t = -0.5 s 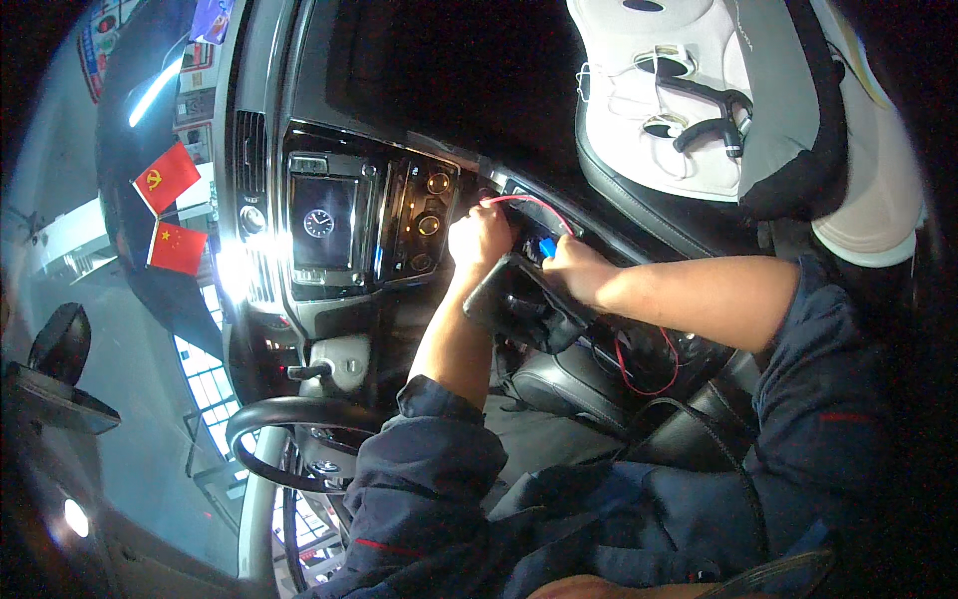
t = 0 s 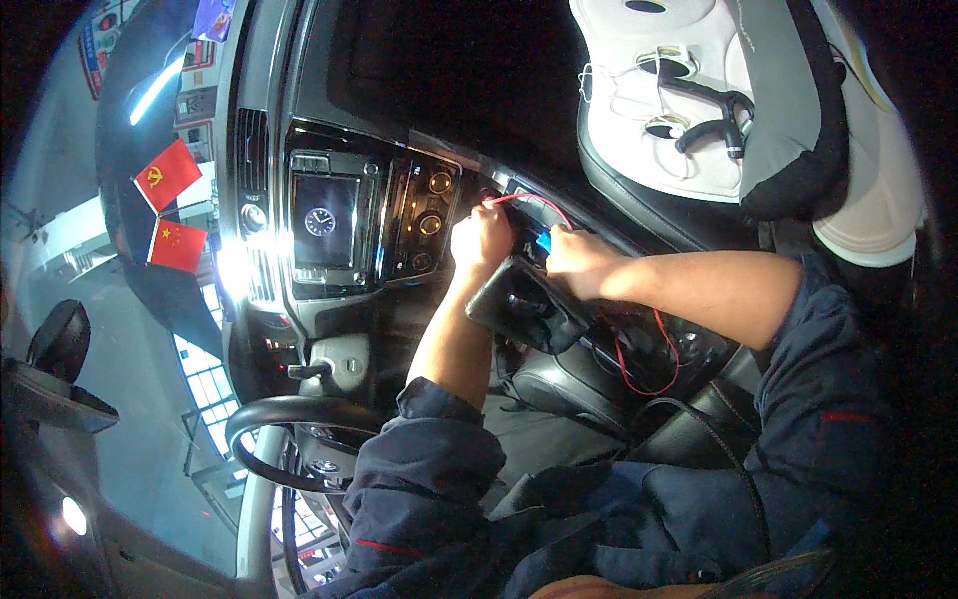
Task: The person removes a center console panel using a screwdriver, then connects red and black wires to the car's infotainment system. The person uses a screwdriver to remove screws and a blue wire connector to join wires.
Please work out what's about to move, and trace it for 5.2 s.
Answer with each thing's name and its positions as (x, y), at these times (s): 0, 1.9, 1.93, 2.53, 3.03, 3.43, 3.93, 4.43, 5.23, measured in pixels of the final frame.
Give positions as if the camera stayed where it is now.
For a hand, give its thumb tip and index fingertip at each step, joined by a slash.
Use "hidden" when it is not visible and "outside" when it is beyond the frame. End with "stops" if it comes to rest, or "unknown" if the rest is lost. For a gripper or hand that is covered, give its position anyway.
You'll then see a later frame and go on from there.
left hand: (497, 215)/(488, 214) (508, 222)/(486, 209) (511, 224)/(486, 209) (515, 225)/(486, 207) (508, 221)/(488, 209) (512, 230)/(489, 208) (511, 230)/(491, 205) stops
right hand: (549, 278)/(558, 248) (568, 272)/(561, 258) (567, 270)/(561, 254) (551, 263)/(558, 238) stops

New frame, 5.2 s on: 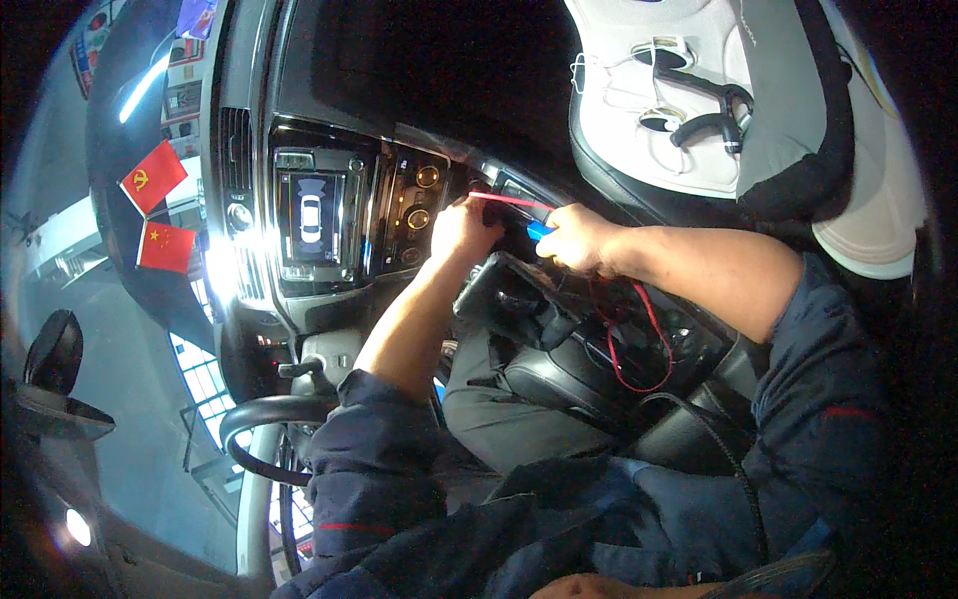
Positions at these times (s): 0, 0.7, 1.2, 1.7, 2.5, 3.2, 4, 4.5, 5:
blue-handled screwdriver: (537, 231) (547, 239) (565, 234) (557, 235) (542, 233) (536, 238) hidden hidden (540, 229)
left hand: (496, 226)/(485, 204) (498, 225)/(480, 215) (487, 221)/(482, 219) (485, 216)/(480, 218) (501, 242)/(478, 234) (529, 275)/(487, 258) (508, 239)/(490, 237) (507, 240)/(498, 228) (547, 315)/(521, 277)
right hand: (539, 252)/(550, 252) (556, 266)/(557, 262) (567, 260)/(570, 251) (556, 259)/(566, 250) (527, 252)/(559, 255) (550, 251)/(549, 247) (544, 253)/(550, 237) (546, 248)/(554, 226) (539, 239)/(558, 234)

